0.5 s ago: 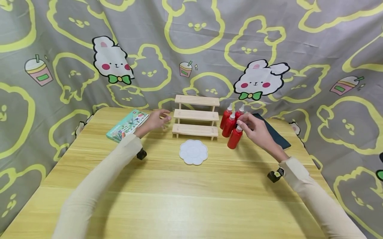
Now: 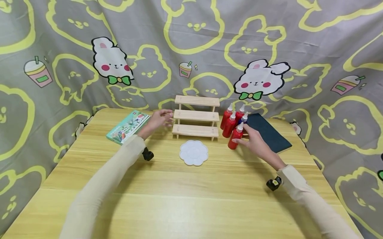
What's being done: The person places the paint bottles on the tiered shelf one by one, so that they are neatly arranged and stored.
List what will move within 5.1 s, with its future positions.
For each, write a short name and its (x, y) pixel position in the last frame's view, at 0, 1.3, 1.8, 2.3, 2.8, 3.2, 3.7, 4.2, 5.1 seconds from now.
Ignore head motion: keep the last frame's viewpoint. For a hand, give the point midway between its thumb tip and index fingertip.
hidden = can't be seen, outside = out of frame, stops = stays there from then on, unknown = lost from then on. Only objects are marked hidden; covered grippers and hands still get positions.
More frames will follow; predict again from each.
red paint bottle: (235, 138) (226, 122) (217, 110) (204, 98) (192, 89) (188, 89) stops
left hand: (172, 113) (175, 126) stops
right hand: (237, 136) (231, 115) (221, 102) (205, 90) (191, 83) (186, 83) (186, 83) (195, 87) (219, 101)

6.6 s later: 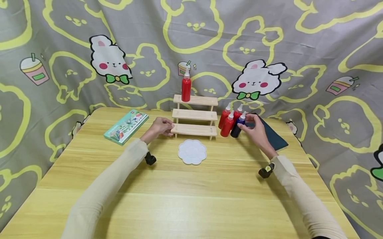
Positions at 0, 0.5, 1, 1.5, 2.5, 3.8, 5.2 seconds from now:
blue paint bottle: (238, 127) (238, 127) (238, 127) (243, 119) (241, 94) (207, 91) (206, 90)
right hand: (243, 120) (241, 124) (242, 124) (247, 114) (246, 86) (209, 84) (215, 83)

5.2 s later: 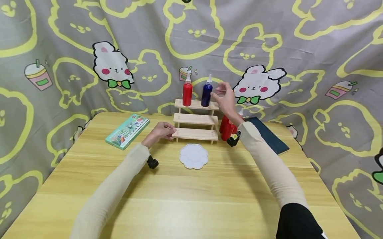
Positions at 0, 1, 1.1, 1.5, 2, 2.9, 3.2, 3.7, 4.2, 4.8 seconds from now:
red paint bottle: (227, 131) (227, 131) (227, 131) (227, 131) (227, 131) (227, 130) (229, 131) (231, 126) (231, 119) (219, 110)
right hand: (216, 88) (234, 100) (236, 101) (236, 109) (236, 118) (229, 129) (231, 129) (234, 123) (234, 116) (221, 107)

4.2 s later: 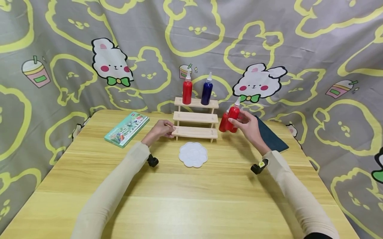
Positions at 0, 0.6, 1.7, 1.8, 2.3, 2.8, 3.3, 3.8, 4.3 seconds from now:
red paint bottle: (232, 118) (220, 109) (188, 107) stops
right hand: (234, 114) (221, 105) (189, 104) (187, 104) (186, 104) (190, 105) (203, 102) (215, 103) (232, 104)

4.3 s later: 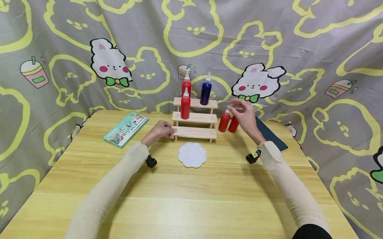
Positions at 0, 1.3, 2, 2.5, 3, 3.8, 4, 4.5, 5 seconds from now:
red paint bottle: (234, 123) (236, 121) (238, 122) (241, 110) (227, 105) (206, 107) stops
right hand: (231, 104) (239, 117) (241, 117) (244, 104) (230, 98) (207, 100) (206, 102) (207, 103) (212, 100)

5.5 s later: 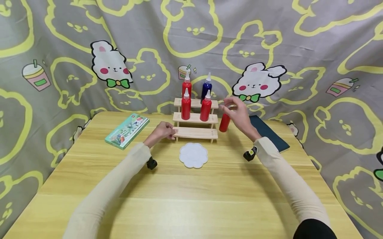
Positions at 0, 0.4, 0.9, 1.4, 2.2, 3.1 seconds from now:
red paint bottle: (225, 121) (225, 121) (225, 121) (227, 122) (229, 124) (213, 124)
right hand: (223, 104) (231, 105) (231, 113) (227, 118) (229, 117) (214, 116)

